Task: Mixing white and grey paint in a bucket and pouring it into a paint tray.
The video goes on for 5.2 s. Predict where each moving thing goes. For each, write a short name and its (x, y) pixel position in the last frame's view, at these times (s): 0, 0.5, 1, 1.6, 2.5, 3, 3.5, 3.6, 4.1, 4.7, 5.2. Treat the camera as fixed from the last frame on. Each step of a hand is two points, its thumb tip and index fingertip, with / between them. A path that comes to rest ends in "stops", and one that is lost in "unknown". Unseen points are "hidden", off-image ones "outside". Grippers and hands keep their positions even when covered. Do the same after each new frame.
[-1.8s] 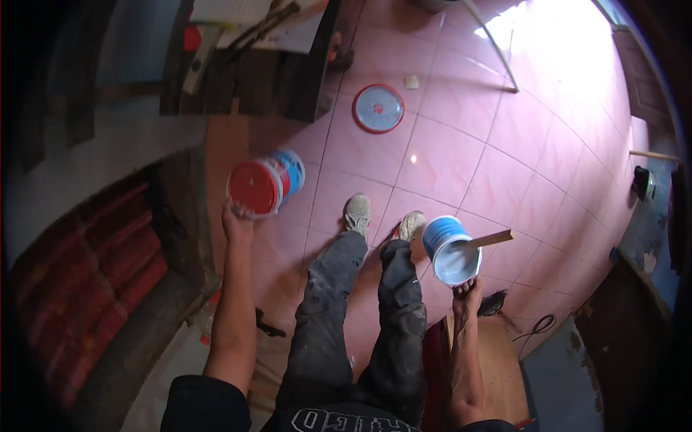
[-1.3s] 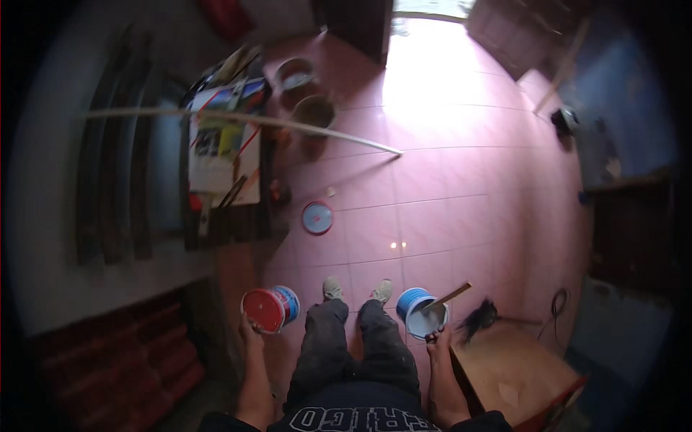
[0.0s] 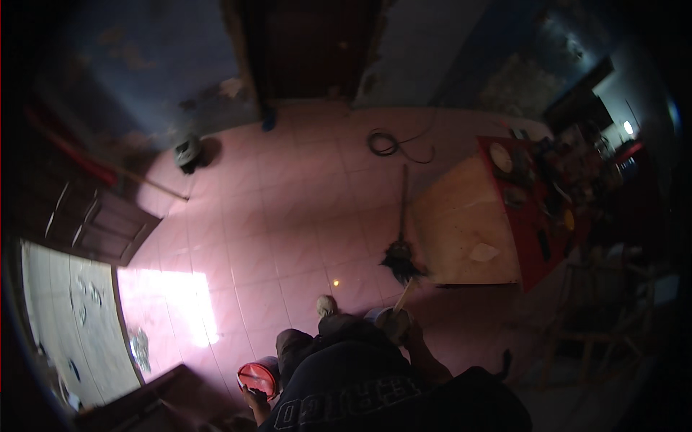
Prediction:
blue and white paint bucket with red label: (262, 377) (229, 233) (278, 117) (352, 63) (458, 48) (504, 68) (529, 77) (532, 76) (541, 85) (541, 110) (531, 126)
blue striped paint bucket with wooden stirrer: (390, 324) (376, 275) (377, 216) (404, 154) (463, 121) (501, 128) (525, 131) (528, 132) (546, 134) (543, 147) (538, 150)
red bucket lid: (256, 380) (226, 201) (295, 78) (374, 39) (477, 34) (519, 54) (542, 68) (545, 68) (553, 76) (552, 102) (542, 116)
left hand: (237, 385)/(247, 391) (213, 193)/(218, 202) (287, 72)/(285, 77) (368, 35)/(367, 35) (477, 32)/(474, 31) (520, 53)/(518, 52) (541, 65)/(541, 65) (542, 64)/(544, 64) (552, 74)/(552, 75) (552, 101)/(552, 100) (544, 116)/(543, 116)
right hand: (411, 321)/(406, 318) (404, 232)/(393, 234) (409, 155)/(399, 152) (441, 98)/(433, 96) (495, 85)/(491, 83) (528, 96)/(523, 94) (549, 108)/(546, 106) (551, 110)/(548, 108) (563, 113)/(562, 111) (558, 129)/(558, 128) (552, 132)/(551, 131)

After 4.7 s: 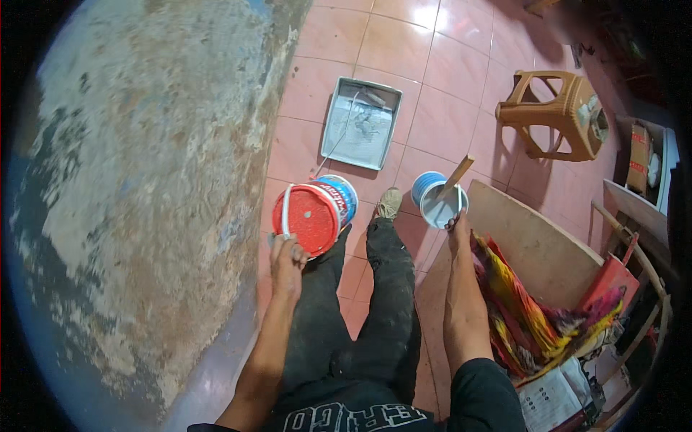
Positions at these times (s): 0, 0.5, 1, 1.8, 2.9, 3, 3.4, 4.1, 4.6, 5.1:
blue and white paint bucket with red label: (320, 212) (360, 186) (372, 186) stops
blue striped paint bucket with wooden stirrer: (439, 200) (437, 177) (439, 182) stops
red bucket lid: (305, 220) (352, 170) (349, 168) (349, 168) (369, 174) (369, 175) (313, 174) (300, 144) (305, 149) (305, 149)
red-handled paintbrush: hidden (327, 190) (344, 185) (344, 185) (344, 185) (344, 185) (357, 189) (357, 183) (330, 163) (299, 162)
paint roller with orange handle: (337, 140) (337, 140) (337, 140) (327, 164) (322, 161) stops
left hand: (294, 237)/(292, 243) (358, 183)/(354, 187) (327, 170)/(326, 170) (308, 195)/(303, 193) (356, 190)/(354, 194) (355, 192)/(352, 195) (302, 191)/(300, 198) (299, 161)/(299, 160) (312, 170)/(312, 172) (297, 172)/(298, 171)
right hand: (464, 205)/(456, 216) (443, 158)/(436, 165) (410, 170)/(414, 173) (361, 179)/(361, 183) (387, 177)/(391, 170) (387, 177)/(391, 171) (378, 187)/(380, 182) (360, 190)/(365, 194) (334, 175)/(335, 177) (329, 175)/(329, 173)

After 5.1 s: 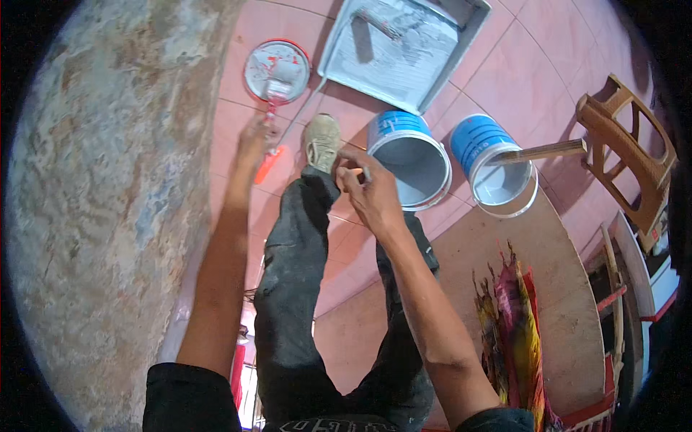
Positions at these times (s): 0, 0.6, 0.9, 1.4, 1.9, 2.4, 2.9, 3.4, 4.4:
blue and white paint bucket with red label: (409, 161) (401, 162) (410, 146) (398, 161) (398, 157) (378, 144) (337, 182) (379, 339) (338, 428)
left hand: (267, 122)/(269, 116) (388, 199)/(381, 194) (390, 184)/(374, 172) (347, 228)/(338, 211) (420, 232)/(404, 244) (418, 260)/(408, 242) (347, 342)/(332, 325) outside outside
right hand: (348, 170)/(347, 158) (449, 194)/(451, 193) (462, 188)/(456, 196) (477, 239)/(462, 242) (469, 249)/(452, 244) (511, 262)/(469, 257) (495, 314)/(491, 310) outside/(453, 429) outside

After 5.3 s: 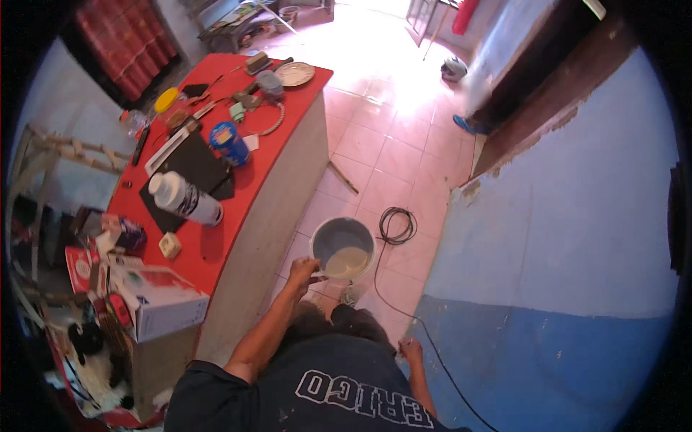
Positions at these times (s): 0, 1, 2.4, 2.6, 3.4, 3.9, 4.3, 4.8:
blue and white paint bucket with red label: (343, 248) (393, 23) outside outside outside outside outside outside
left hand: (321, 262)/(320, 265) (383, 26)/(384, 30) outside outside outside outside stops
right hand: (402, 340)/(403, 341) (441, 142)/(441, 144) outside outside outside (273, 2)/(272, 2) (280, 2)/(280, 2) outside

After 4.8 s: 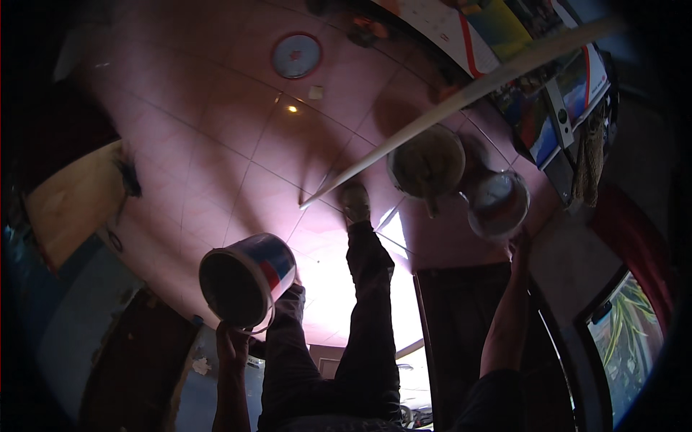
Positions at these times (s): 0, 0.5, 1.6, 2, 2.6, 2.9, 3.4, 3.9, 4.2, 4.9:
blue and white paint bucket with red label: (247, 280) (190, 382) (143, 374) (126, 335) (122, 299) (123, 284) (120, 267) stops
translucent plastic water bucket: (497, 204) (430, 342) (117, 309) (104, 273) (118, 244) (122, 233) stops
small clear plastic cup: hidden hidden hidden hidden (112, 257) (117, 249) (109, 234) (111, 250) (109, 260) (115, 269)
left hand: (222, 322)/(232, 309) (194, 399)/(197, 402) (148, 383)/(149, 382) (129, 343)/(130, 341) (122, 307)/(124, 305) (124, 292)/(127, 291) (121, 275)/(125, 273) stops
right hand: (517, 228)/(515, 228) (425, 399)/(421, 401) (105, 327)/(108, 331) (93, 287)/(95, 290) (105, 257)/(107, 256) (106, 244)/(106, 242) (109, 235)/(109, 231) (110, 250)/(110, 249) (108, 260)/(107, 260) (113, 268)/(112, 269)

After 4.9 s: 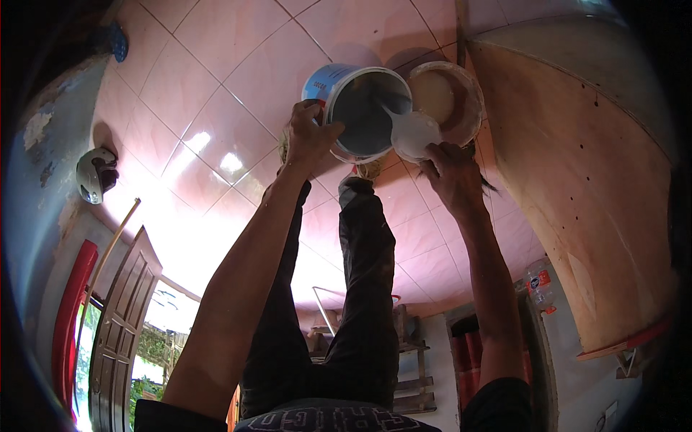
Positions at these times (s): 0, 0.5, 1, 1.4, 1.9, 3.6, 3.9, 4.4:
blue and white paint bucket with red label: (360, 110) (350, 104) (360, 86) (373, 101) (343, 98) hidden hidden hidden
small clear plastic cup: (415, 135) (446, 118) (446, 115) (425, 129) (426, 133) hidden hidden hidden
left hand: (334, 125)/(319, 108) (319, 120)/(315, 111) (323, 106)/(323, 98) (339, 119)/(331, 98) (308, 120)/(307, 107) unknown
right hand: (425, 162)/(428, 151) (446, 139)/(453, 131) (446, 138)/(453, 129) (433, 156)/(438, 142) (433, 164)/(439, 154) unknown

